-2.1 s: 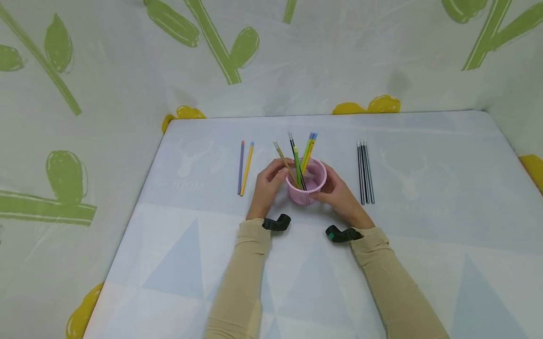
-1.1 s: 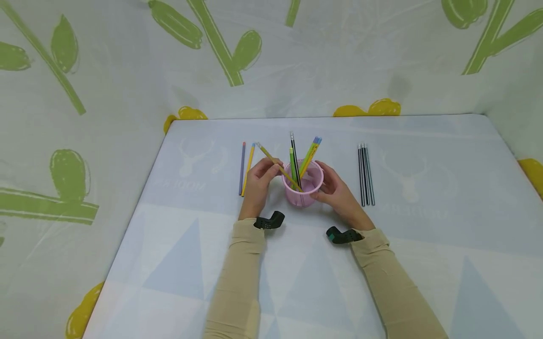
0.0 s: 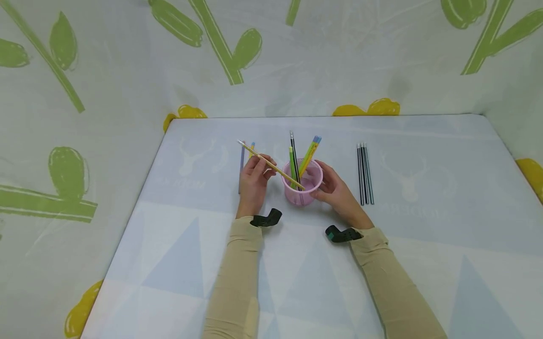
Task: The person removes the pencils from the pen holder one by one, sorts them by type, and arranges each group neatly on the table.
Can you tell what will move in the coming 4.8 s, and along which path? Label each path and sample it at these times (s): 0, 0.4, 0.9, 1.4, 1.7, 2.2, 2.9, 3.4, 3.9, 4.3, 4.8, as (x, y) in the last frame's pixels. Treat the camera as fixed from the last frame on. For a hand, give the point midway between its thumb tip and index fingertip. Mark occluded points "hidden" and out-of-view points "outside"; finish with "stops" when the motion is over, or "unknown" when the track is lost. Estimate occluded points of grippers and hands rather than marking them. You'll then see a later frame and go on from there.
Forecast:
green pencil with black tip: (293, 166) (293, 166) (295, 167) (280, 163) (257, 154) (231, 163) (231, 168) (235, 164) stops
gold pencil with white eraser: (271, 165) (287, 167) (286, 168) (281, 171) stops
left hand: (266, 159) (289, 166) (291, 164) (262, 152) (232, 148) (216, 152) (229, 154) (234, 157) (237, 161) (244, 161) (245, 161)

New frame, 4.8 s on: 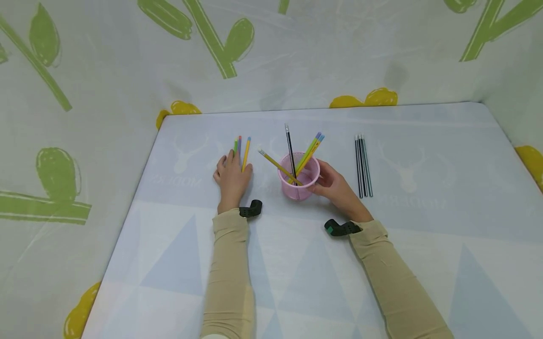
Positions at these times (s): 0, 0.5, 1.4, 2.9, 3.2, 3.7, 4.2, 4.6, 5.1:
gold pencil with white eraser: (277, 165) (277, 165) (277, 165) (275, 170) (275, 170) (278, 175) (287, 172) (310, 158) (337, 148)
left hand: (241, 157) (231, 147) (264, 151) (282, 157) stops
right hand: (306, 172) (306, 173) (307, 172) (308, 168) (292, 176) (285, 184) (291, 179) (306, 166) (327, 153)

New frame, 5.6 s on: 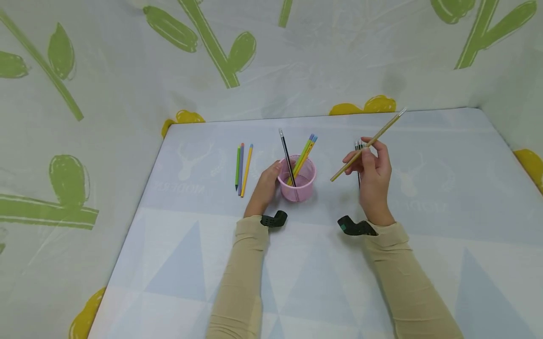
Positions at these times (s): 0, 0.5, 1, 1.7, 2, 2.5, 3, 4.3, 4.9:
gold pencil with white eraser: (367, 145) (378, 146) (383, 150) (380, 159) (376, 163) (373, 167) stops
right hand: (362, 144) (374, 146) (379, 148) (380, 155) (378, 160) (376, 165) (377, 163) (345, 158) (312, 165)

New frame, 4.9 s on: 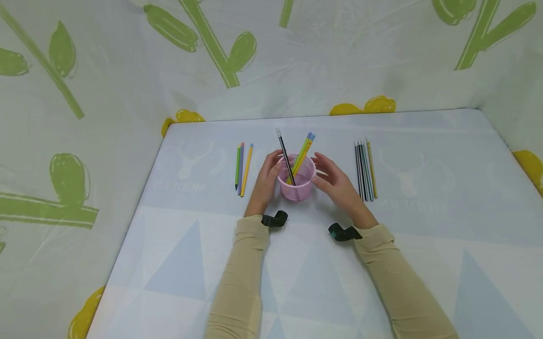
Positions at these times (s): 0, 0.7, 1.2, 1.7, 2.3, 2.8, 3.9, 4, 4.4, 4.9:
lime pencil with purple eraser: (300, 155) (300, 155) (300, 155) (294, 165) (292, 165) (275, 154) (247, 154) (249, 156) (250, 161) (251, 165)
left hand: (280, 156) (285, 158) (291, 160) (292, 164) (291, 164) (274, 148) (244, 148) (246, 152) (251, 160) (256, 162)
right hand: (312, 165) (302, 172) (301, 173) (297, 178) stops

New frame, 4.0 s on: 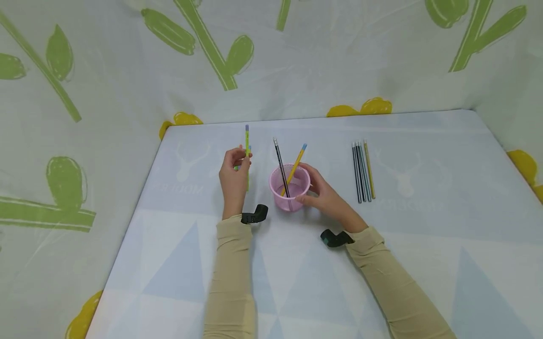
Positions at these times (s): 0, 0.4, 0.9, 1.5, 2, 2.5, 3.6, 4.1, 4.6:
lime pencil with purple eraser: (247, 157) (248, 162) (249, 167) (253, 171) stops
left hand: (245, 153) (250, 162) (255, 164) (258, 170) (256, 166) (258, 160) (281, 164) stops

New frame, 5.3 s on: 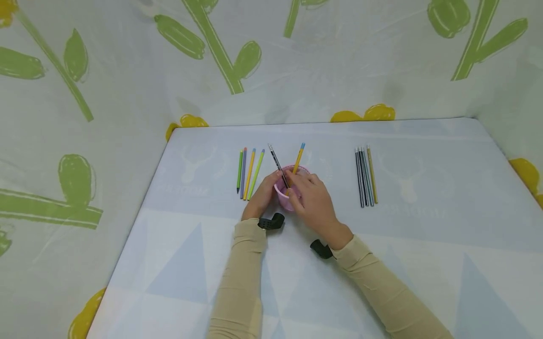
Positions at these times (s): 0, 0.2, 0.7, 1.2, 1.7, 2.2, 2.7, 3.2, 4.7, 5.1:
black striped pencil: (280, 169) (278, 170) (279, 169) (281, 170) (279, 191) (290, 179) (325, 157) (351, 147) (378, 166) (381, 169)
right hand: (287, 181) (288, 183) (286, 182) (286, 182) (285, 195) (291, 188) (319, 163) (346, 146) (377, 161) (379, 167)

